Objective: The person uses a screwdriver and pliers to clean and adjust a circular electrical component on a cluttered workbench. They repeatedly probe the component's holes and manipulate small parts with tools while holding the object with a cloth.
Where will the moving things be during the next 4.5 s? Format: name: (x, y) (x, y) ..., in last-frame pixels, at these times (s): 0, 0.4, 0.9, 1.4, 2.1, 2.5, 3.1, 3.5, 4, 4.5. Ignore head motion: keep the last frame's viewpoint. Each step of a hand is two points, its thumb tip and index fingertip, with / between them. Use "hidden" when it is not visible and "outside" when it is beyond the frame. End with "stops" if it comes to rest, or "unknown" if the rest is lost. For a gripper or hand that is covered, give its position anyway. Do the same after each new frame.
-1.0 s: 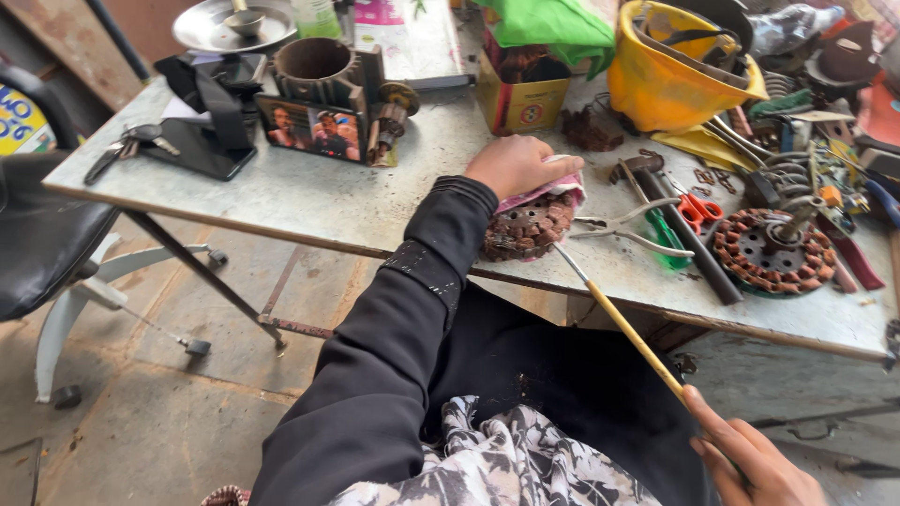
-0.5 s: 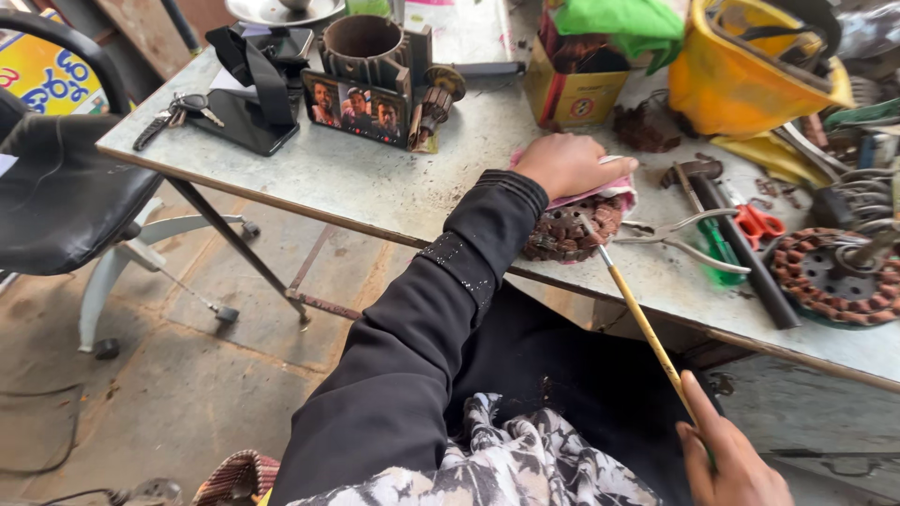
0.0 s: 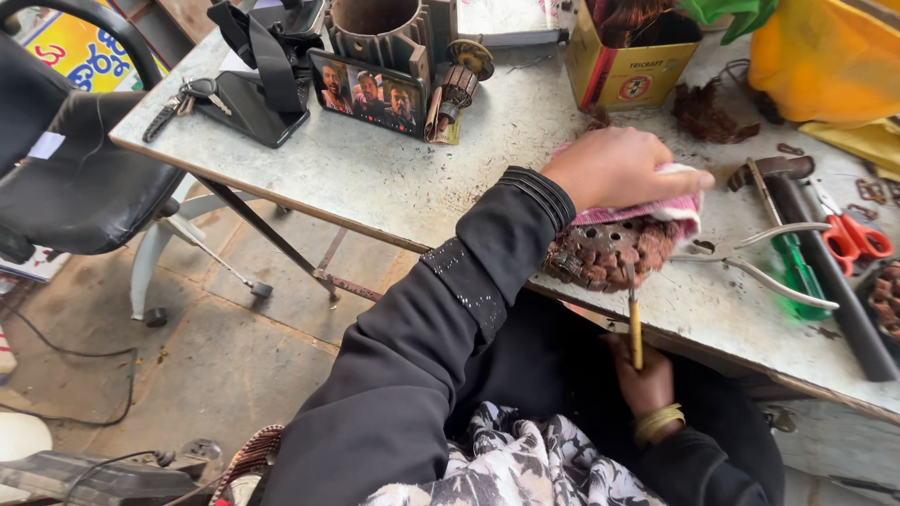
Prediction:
long yellow screwdriver with green handle: (636, 335) (621, 329) (672, 343) (691, 343) (677, 352) (710, 338) (683, 316) (681, 302) (690, 313) (718, 342)
pink checked cloth: (644, 208) (644, 208) (645, 194) (649, 189) (645, 175) (638, 149) (635, 166) (641, 178) (655, 190) (658, 190)
round copper-wound stator: (610, 245) (611, 245) (616, 229) (619, 227) (622, 222) (622, 212) (626, 214) (627, 220) (624, 227) (618, 231)
left hand: (707, 183)/(649, 192) (712, 191)/(654, 194) (706, 172)/(652, 175) (706, 166)/(655, 171) (685, 132)/(633, 153) (664, 93)/(624, 133) (674, 112)/(633, 139) (689, 130)/(641, 150) (707, 158)/(657, 168) (688, 161)/(671, 116)
right hand: (607, 334)/(604, 331) (582, 329)/(582, 322) (680, 421)/(708, 399) (703, 431)/(708, 420) (717, 473)/outside (795, 463)/outside (677, 423)/(655, 417) (673, 385)/(690, 374) (720, 397)/(756, 389) (765, 443)/(801, 437)

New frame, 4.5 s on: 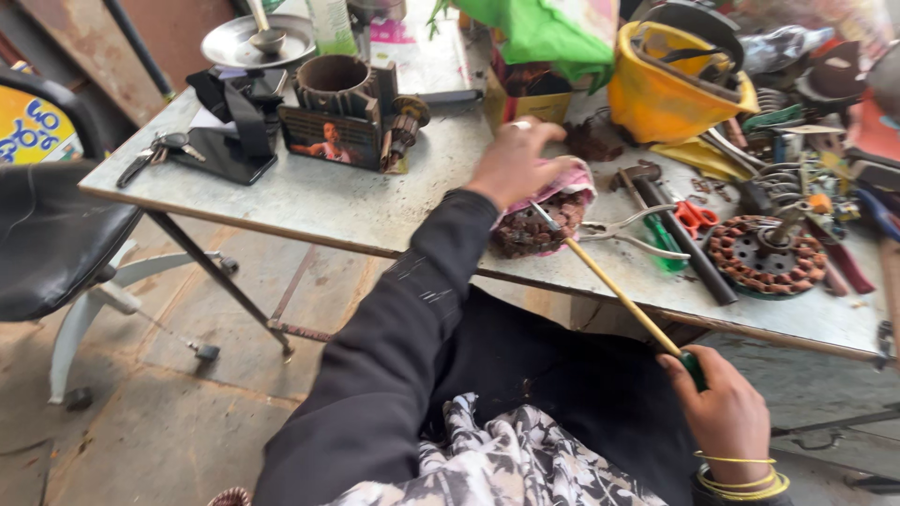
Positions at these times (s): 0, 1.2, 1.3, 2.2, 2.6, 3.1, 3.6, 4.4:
long yellow screwdriver with green handle: (622, 297) (606, 295) (606, 296) (594, 289) (592, 289) (590, 288) (589, 290) (655, 279)
pink checked cloth: (558, 184) (519, 196) (519, 196) (528, 208) (525, 194) (516, 201) (539, 204) (529, 214)
round copper-wound stator: (539, 221) (551, 225) (551, 225) (552, 224) (551, 225) (551, 225) (553, 225) (557, 234)
left hand: (575, 166)/(560, 139) (485, 213)/(463, 209) (524, 180)/(502, 174) (578, 176)/(546, 176) (527, 206)/(524, 201) (558, 147)/(536, 151) (617, 173)/(575, 184) (617, 192)/(569, 197)
right hand: (664, 360)/(688, 354) (640, 362)/(655, 354) (640, 361)/(654, 354) (630, 367)/(641, 359) (627, 366)/(637, 358) (620, 364)/(630, 356) (619, 359)/(628, 365) (819, 318)/(800, 309)

